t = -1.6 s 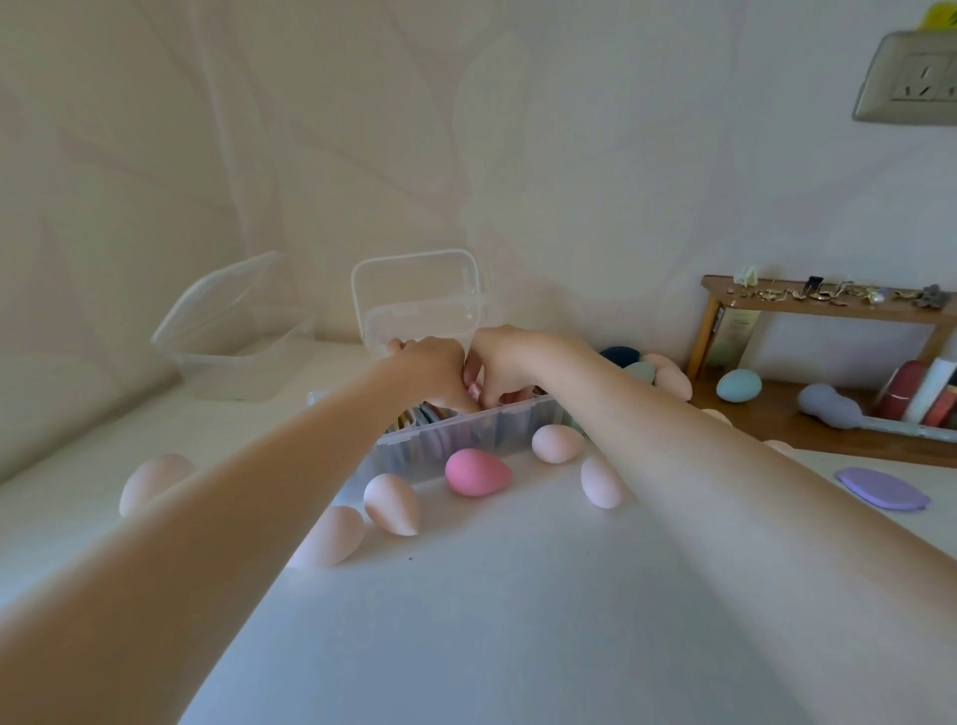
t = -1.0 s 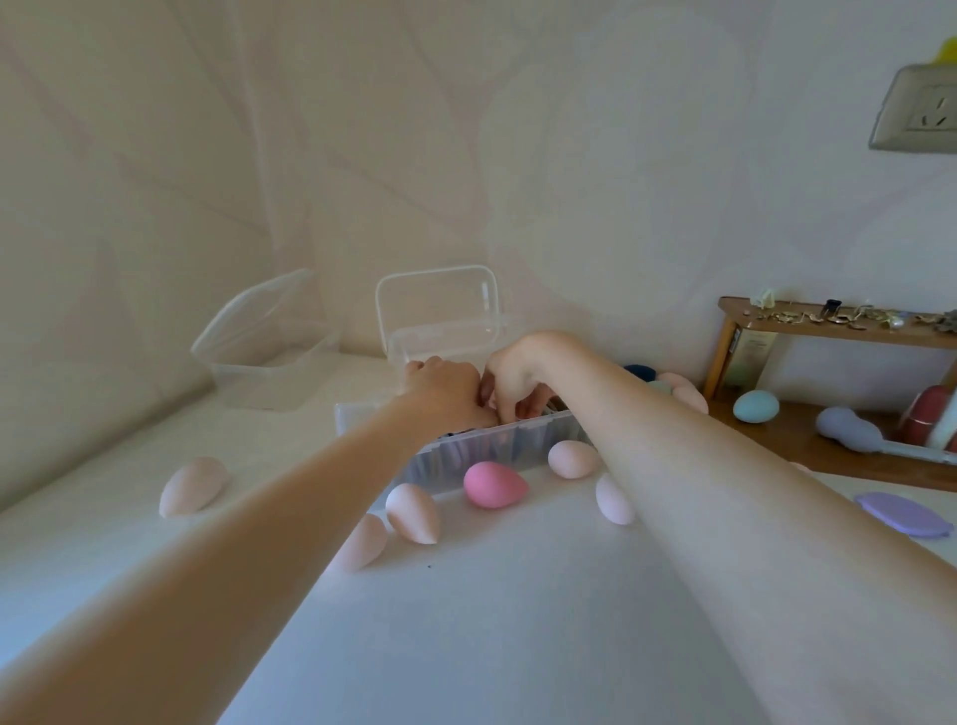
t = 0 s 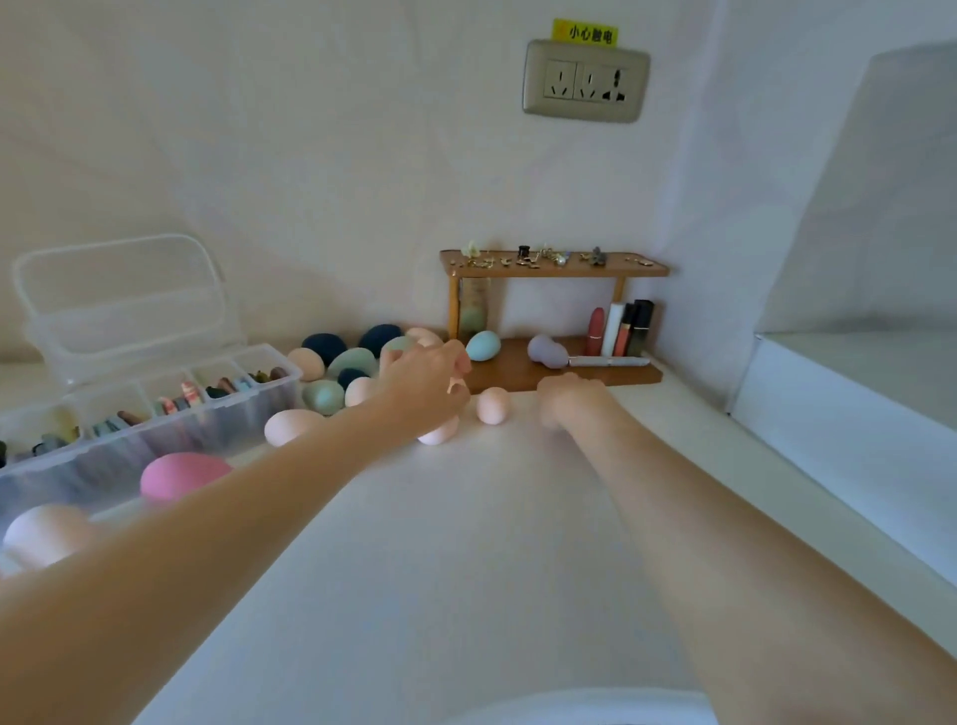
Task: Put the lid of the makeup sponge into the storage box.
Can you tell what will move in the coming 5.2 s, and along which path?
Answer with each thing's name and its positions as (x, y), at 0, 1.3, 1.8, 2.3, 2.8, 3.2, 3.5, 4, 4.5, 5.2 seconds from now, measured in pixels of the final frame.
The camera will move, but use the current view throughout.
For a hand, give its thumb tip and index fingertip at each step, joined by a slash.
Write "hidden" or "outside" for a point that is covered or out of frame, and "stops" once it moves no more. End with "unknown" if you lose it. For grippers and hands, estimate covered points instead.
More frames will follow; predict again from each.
flat purple makeup puff: hidden (88, 372) (89, 372) (76, 376) (62, 394) (55, 419) (48, 427) hidden hidden hidden
left hand: (455, 374)/(462, 360) (103, 414)/(148, 412) (128, 429)/(133, 409) (125, 419)/(127, 417) (118, 413)/(142, 410) (109, 416)/(129, 417) (101, 419)/(108, 428) (102, 419)/(126, 419) (102, 411)/(120, 397) outside/(23, 329)
right hand: (546, 410)/(549, 398) (130, 382)/(116, 350) (122, 396)/(115, 361) (100, 392)/(122, 362) (109, 408)/(104, 384) (119, 402)/(126, 416) (128, 401)/(130, 404) (139, 408)/(126, 410) (132, 400)/(136, 411) (279, 294)/(253, 286)

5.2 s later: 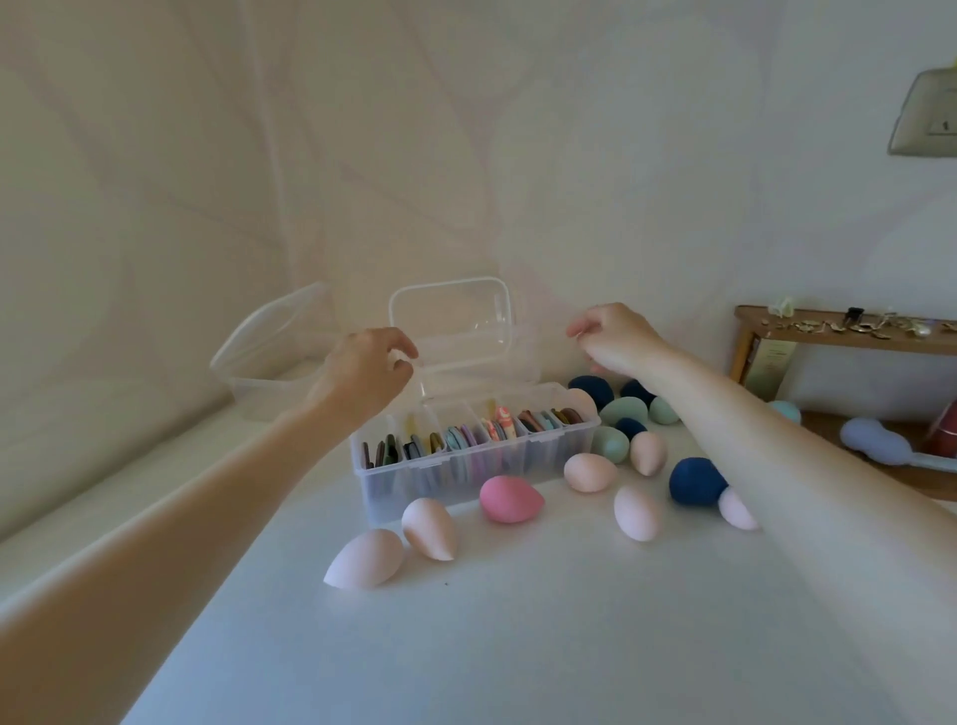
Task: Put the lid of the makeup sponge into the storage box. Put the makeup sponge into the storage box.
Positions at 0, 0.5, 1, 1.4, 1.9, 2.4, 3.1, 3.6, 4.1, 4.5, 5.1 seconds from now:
clear storage box with yellow handle: (476, 453) (476, 453) (476, 453) (476, 453) (439, 458) (437, 458) (427, 459) (446, 461) (434, 454) (421, 449) (418, 463)
clear container with white-rimmed hinged lid: (455, 351) (455, 351) (455, 351) (455, 351) (455, 351) (437, 343) (605, 229) (543, 294) (479, 325) (471, 357) (467, 361)
left hand: (398, 356)/(413, 352) (415, 402)/(413, 386) (475, 418)/(490, 418) (364, 400)/(335, 395) (352, 409)/(351, 418) (361, 408)/(344, 386) (348, 356)/(329, 322) (460, 426)/(464, 381) (432, 455)/(452, 405) (419, 467)/(441, 410) (418, 462)/(429, 414)
right hand: (595, 342)/(565, 330) (513, 382)/(538, 352) (496, 427)/(534, 369) (503, 368)/(535, 364) (491, 362)/(527, 346) (509, 346)/(504, 333) (652, 270)/(658, 248) (603, 310)/(600, 295) (527, 342)/(535, 335) (518, 376)/(525, 367) (487, 427)/(499, 425)

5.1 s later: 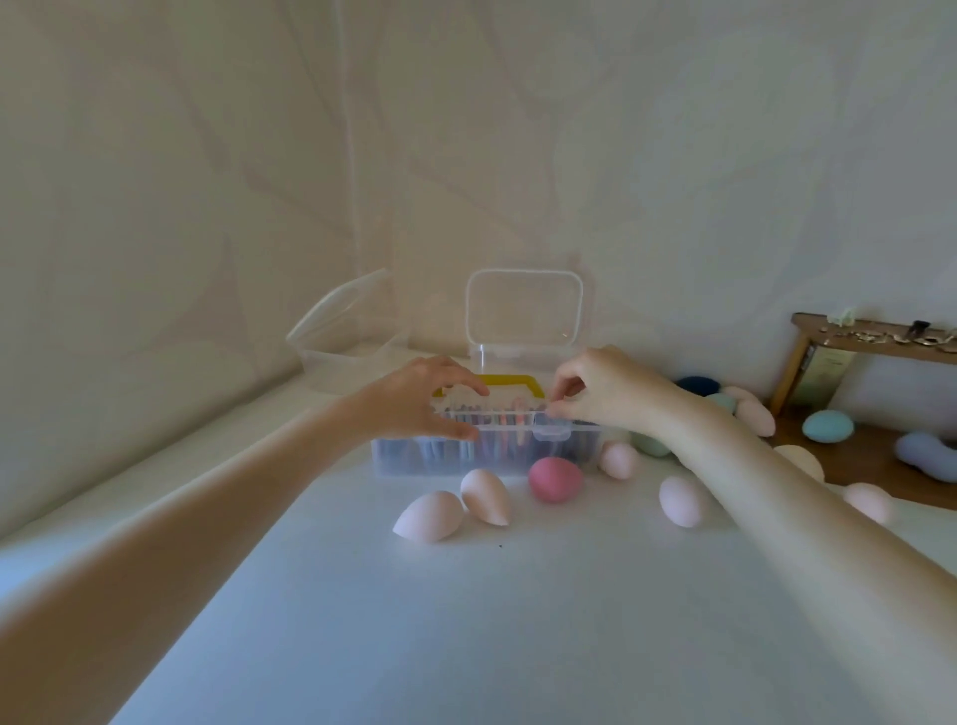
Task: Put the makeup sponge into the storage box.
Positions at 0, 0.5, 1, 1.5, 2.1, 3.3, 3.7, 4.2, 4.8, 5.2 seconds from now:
clear storage box with yellow handle: (487, 431) (487, 433) (484, 433) (489, 432) (501, 436) (507, 364) (494, 362) stops
clear container with white-rimmed hinged lid: (525, 344) (525, 344) (525, 344) (525, 344) (525, 344) (585, 297) (491, 372) (477, 402) (476, 419) (485, 395)
pale peach makeup sponge: (287, 440) (287, 440) (287, 440) (287, 440) (287, 440) (287, 440) (318, 425) (355, 406) (398, 385) (451, 404)
left hand: (478, 436)/(488, 393) (439, 429)/(437, 413) (441, 429)/(435, 407) (441, 424)/(445, 381) (456, 428)/(453, 383) (478, 359)/(473, 328) (406, 377)/(410, 386) (366, 412)/(396, 394) (432, 404)/(413, 356) (422, 385)/(433, 359)
right hand: (544, 408)/(553, 409) (558, 421)/(556, 412) (547, 422)/(560, 411) (575, 442)/(563, 423) (554, 384)/(571, 407) (623, 308)/(623, 309) (531, 406)/(531, 404) (486, 402)/(487, 396) (393, 386)/(412, 370) (460, 400)/(448, 387)

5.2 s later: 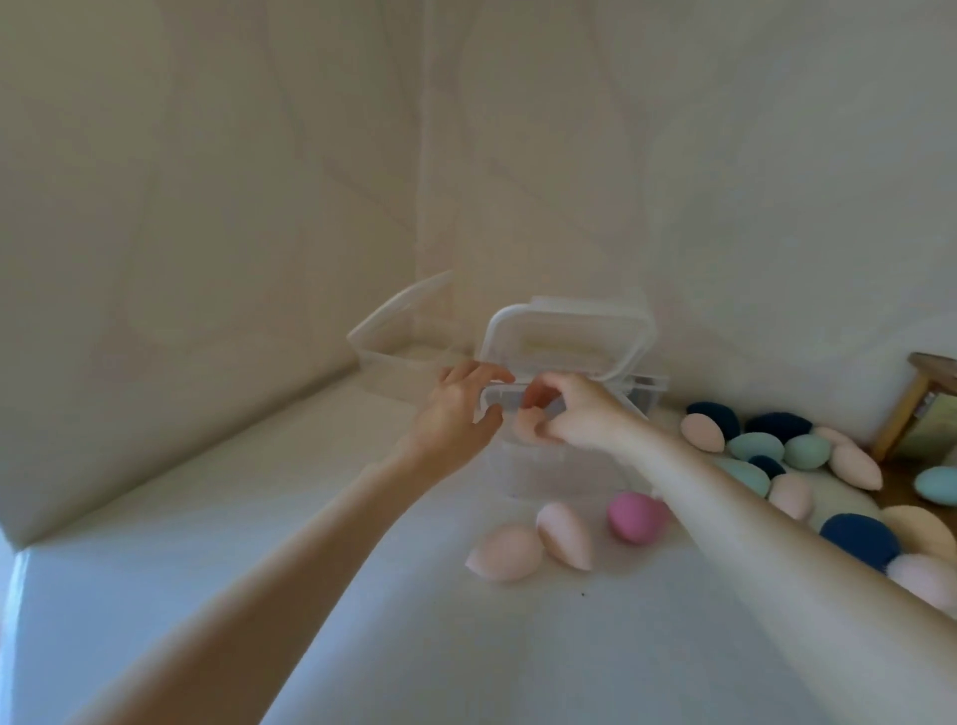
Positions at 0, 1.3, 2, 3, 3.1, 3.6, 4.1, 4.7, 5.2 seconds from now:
clear container with white-rimmed hinged lid: (565, 419) (601, 435) stops
pale peach makeup sponge: (529, 426) (516, 437) (514, 453) (519, 445) (520, 442) hidden hidden hidden hidden
peach teardrop makeup sponge: (565, 535) (565, 535) (580, 422) (555, 437) (557, 436) (560, 440) (560, 440) (559, 440) hidden
pale pink teardrop makeup sponge: (505, 553) (505, 553) (505, 553) (505, 553) (505, 553) (505, 553) (528, 519) (586, 419) (588, 430)
left hand: (493, 401)/(505, 372) (540, 425)/(527, 406) (541, 432)/(531, 422) (530, 424)/(533, 411) (530, 420)/(538, 399) (544, 424)/(571, 438) (543, 429)/(554, 434) (552, 434)/(572, 440) (594, 425)/(585, 424)
right hand: (533, 420)/(519, 404) (568, 441)/(553, 451) (590, 429)/(578, 408) (563, 416)/(561, 407) (564, 412)/(569, 414) (615, 393)/(575, 408) (550, 540)/(522, 501) (596, 433)/(599, 448) (623, 398)/(626, 417)

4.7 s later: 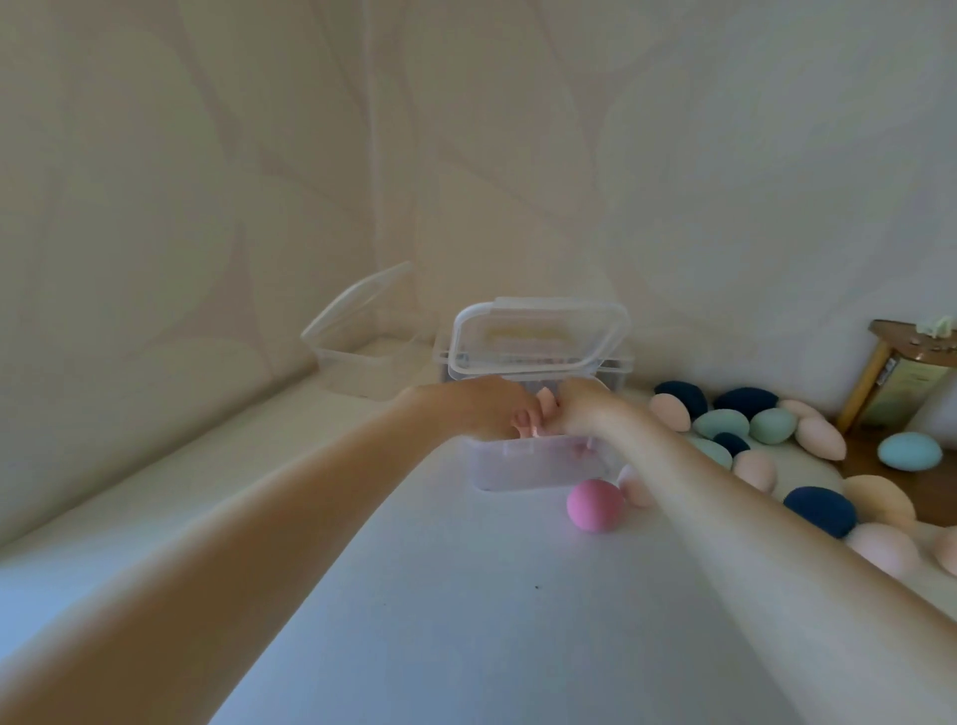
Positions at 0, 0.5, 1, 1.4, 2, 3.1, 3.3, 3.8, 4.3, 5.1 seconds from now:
clear container with white-rimmed hinged lid: (538, 419) (538, 419) (538, 419) (538, 419) (538, 419) (549, 428) (588, 447) (598, 449) stops
pale pink teardrop makeup sponge: (546, 407) (548, 418) (549, 416) (549, 419) (553, 423) (558, 415) (594, 437) (608, 445) stops
light pink egg-shaped makeup sponge: (634, 486) (634, 486) (643, 479) (651, 474) (580, 414) (624, 432) (632, 435) (644, 443) stops
hot pink makeup sponge: (594, 505) (594, 505) (594, 505) (594, 505) (594, 505) (611, 461) (652, 389) (645, 357) (602, 372) (624, 366)
left hand: (512, 424)/(535, 428) (553, 413)/(547, 412) (535, 415)/(547, 411) (544, 415)/(553, 405) (541, 422)/(556, 414) (561, 434)/(548, 450) (611, 446)/(595, 465) (613, 455)/(637, 458) (617, 462)/(635, 449) (616, 463)/(639, 461)
right hand: (557, 420)/(559, 436) (579, 384)/(582, 403) (611, 506)/(568, 490) (654, 481)/(618, 494) (587, 400)/(585, 419) (623, 470)/(587, 450) (662, 395)/(621, 375) (668, 364)/(626, 336) (614, 364)/(607, 351) (629, 357)/(621, 339)

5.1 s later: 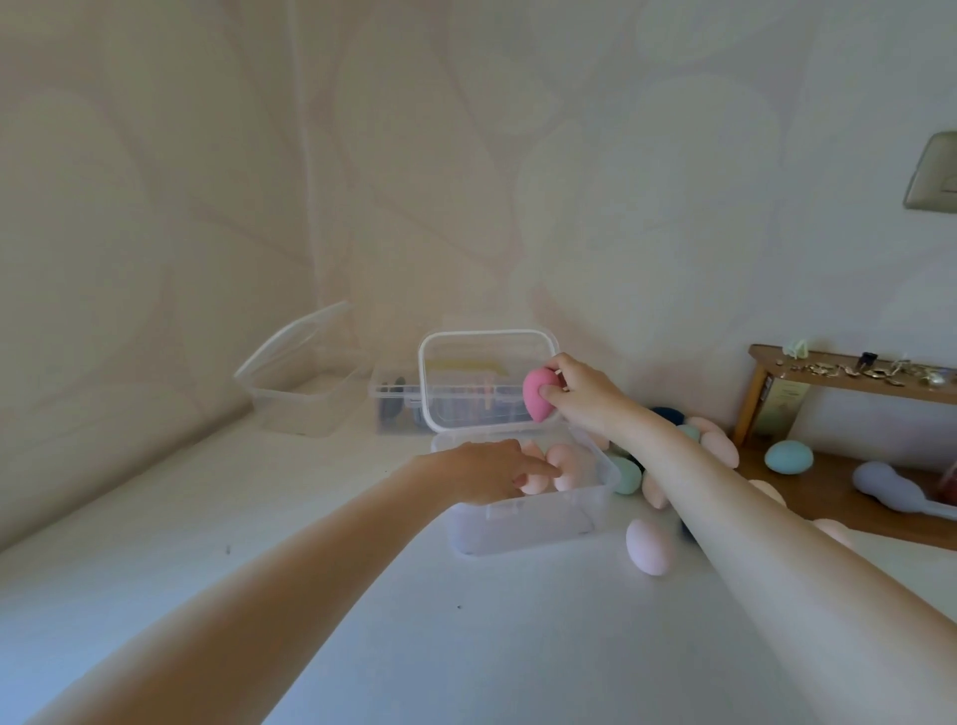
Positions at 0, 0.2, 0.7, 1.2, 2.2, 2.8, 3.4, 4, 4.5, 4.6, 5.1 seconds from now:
hot pink makeup sponge: (541, 393) (551, 392) (562, 389) (474, 500) stops
pale pink makeup sponge: (648, 547) (648, 547) (648, 547) (648, 547) (648, 547) (619, 431) (514, 484) (515, 499) stops
peach makeup sponge: (593, 435) (593, 435) (593, 435) (593, 435) (593, 435) (593, 435) (593, 435) (593, 435) (593, 435) (595, 434) (601, 374)
left hand: (536, 483)/(558, 480) (536, 479)/(541, 498) (504, 427)/(525, 433) (463, 459)/(480, 437) (477, 472)/(479, 462) (478, 473)/(484, 464) (489, 471)/(481, 466) (519, 477)/(517, 442) (526, 488)/(524, 470) stops
right hand: (545, 385)/(540, 369) (556, 387)/(548, 369) (554, 403)/(542, 375) (466, 488)/(459, 477) (646, 503)/(661, 500) (622, 442)/(608, 403) (508, 474)/(507, 462) (530, 512)/(537, 504) (620, 419)/(591, 423) (599, 434)/(576, 433) (588, 377)/(590, 360)

